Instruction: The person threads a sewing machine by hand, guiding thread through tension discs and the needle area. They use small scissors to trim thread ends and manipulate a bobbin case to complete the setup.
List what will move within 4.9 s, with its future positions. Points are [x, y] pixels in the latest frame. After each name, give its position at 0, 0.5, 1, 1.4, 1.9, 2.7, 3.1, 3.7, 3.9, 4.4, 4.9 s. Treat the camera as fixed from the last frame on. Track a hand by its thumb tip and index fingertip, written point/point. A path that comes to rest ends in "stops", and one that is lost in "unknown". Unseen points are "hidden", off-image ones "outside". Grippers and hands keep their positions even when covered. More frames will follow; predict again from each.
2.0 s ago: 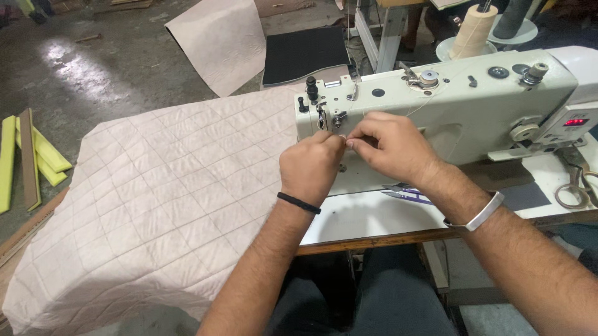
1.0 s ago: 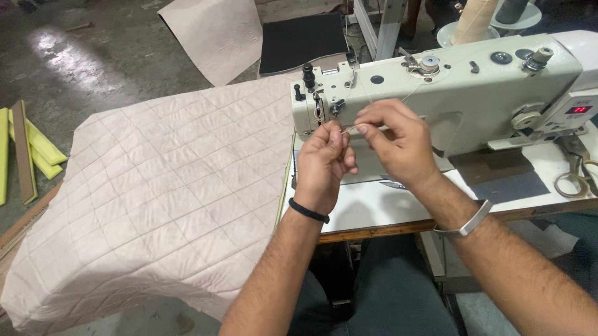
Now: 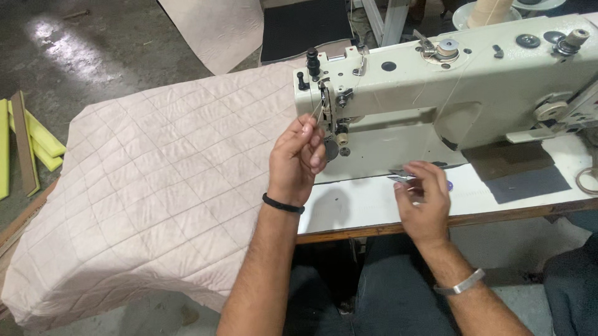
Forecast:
purple thread snips: [417, 181] [425, 176] [353, 162] [335, 143] [364, 171] stops
beige sewing thread: [317, 113] [319, 113] [317, 113] [315, 113] [311, 101] [325, 180] [291, 118] [227, 200] [246, 175] [303, 156] [317, 156]
left hand: [307, 122]/[315, 125] [307, 118]/[312, 129] [306, 119]/[314, 127] [305, 122]/[311, 130] [290, 101]/[300, 105] [318, 206]/[323, 203] [264, 141]/[280, 145] [103, 298]/[112, 295] [149, 249]/[151, 246] [303, 170]/[313, 174] [315, 181]/[325, 194]
right hand: [399, 186]/[405, 170] [429, 194]/[434, 176] [366, 153]/[348, 173] [343, 137]/[338, 160] [367, 170]/[361, 184] [365, 181]/[360, 190] [365, 185]/[361, 192] [366, 182]/[361, 189] [365, 183]/[361, 190] [366, 184]/[362, 191] [367, 181]/[357, 185]

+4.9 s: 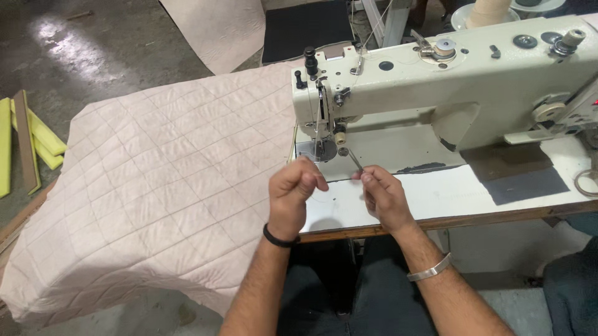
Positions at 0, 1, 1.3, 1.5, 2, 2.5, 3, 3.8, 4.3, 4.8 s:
purple thread snips: [361, 169] [331, 202] [358, 173] [362, 169] [363, 173] [364, 176] [364, 176] [386, 156] stops
beige sewing thread: [314, 149] [318, 214] [319, 193] [319, 178] [320, 137] [322, 90] [300, 123] [329, 149] [333, 172] [350, 181]
tangled beige thread scrap: hidden hidden [239, 223] [178, 194] [185, 191] [192, 189] stops
left hand: [312, 174]/[321, 188] [321, 225]/[323, 234] [233, 213]/[239, 221] [176, 185]/[174, 194] [209, 166]/[188, 150] [319, 102]/[316, 93] [290, 106]/[294, 110] [331, 206]/[331, 204] [317, 191]/[324, 179] [338, 188]/[338, 181]
right hand: [365, 178]/[355, 181] [335, 203]/[334, 217] [356, 180]/[354, 184] [360, 177]/[361, 179] [359, 179]/[361, 179] [360, 182]/[362, 184] [359, 182]/[361, 182] [332, 151]/[324, 155] [334, 180]/[326, 183] [375, 178]/[367, 187]

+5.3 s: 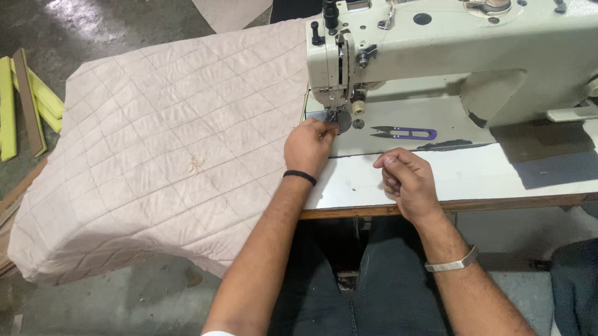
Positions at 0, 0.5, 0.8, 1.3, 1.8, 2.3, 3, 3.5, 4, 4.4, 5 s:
beige sewing thread: [338, 131] [341, 125] [342, 128] [335, 120] [338, 121] [332, 119] [342, 131] [349, 136] [339, 131] [341, 129] [346, 131]
left hand: [336, 130]/[333, 131] [335, 131]/[339, 123] [337, 134]/[339, 125] [321, 118]/[322, 114] [323, 118]/[325, 115] [326, 118]/[326, 115] [350, 144]/[349, 145] [363, 151]/[360, 153] [354, 142]/[356, 149] [356, 142]/[356, 148] [358, 145]/[358, 145]
right hand: [387, 160]/[378, 167] [343, 130]/[341, 128] [348, 128]/[344, 131] [343, 129]/[341, 128] [345, 129]/[343, 128] [338, 126]/[339, 118] [418, 132]/[416, 131] unknown

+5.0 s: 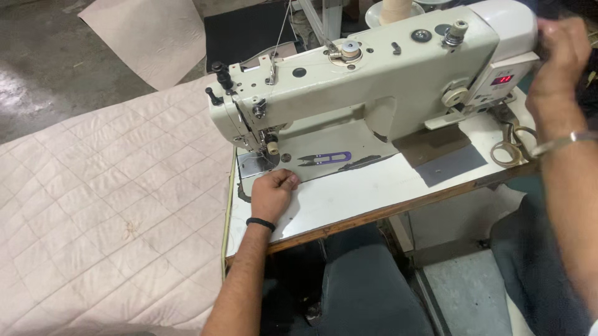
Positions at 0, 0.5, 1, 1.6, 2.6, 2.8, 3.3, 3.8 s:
purple thread snips: [325, 159] [325, 159] [325, 159] [321, 163] [290, 160] [285, 160] [371, 153] [365, 157]
beige sewing thread: [279, 167] [277, 168] [279, 170] [277, 169] [264, 166] [268, 164] [279, 171] [267, 165]
sewing machine handwheel: [541, 37] [523, 19] [522, 14] hidden hidden hidden hidden hidden
left hand: [292, 177]/[294, 177] [298, 181]/[298, 183] [302, 184]/[302, 185] [299, 182]/[299, 183] [272, 172]/[274, 175] [279, 173]/[280, 174] [302, 189]/[303, 188] [303, 206]/[310, 194]
right hand: [539, 41]/[536, 34] [513, 13]/[509, 15] [497, 22]/[500, 21] [325, 173]/[321, 155] [279, 169]/[276, 173] [285, 164]/[284, 164] [367, 156]/[369, 152] [368, 164]/[378, 152]

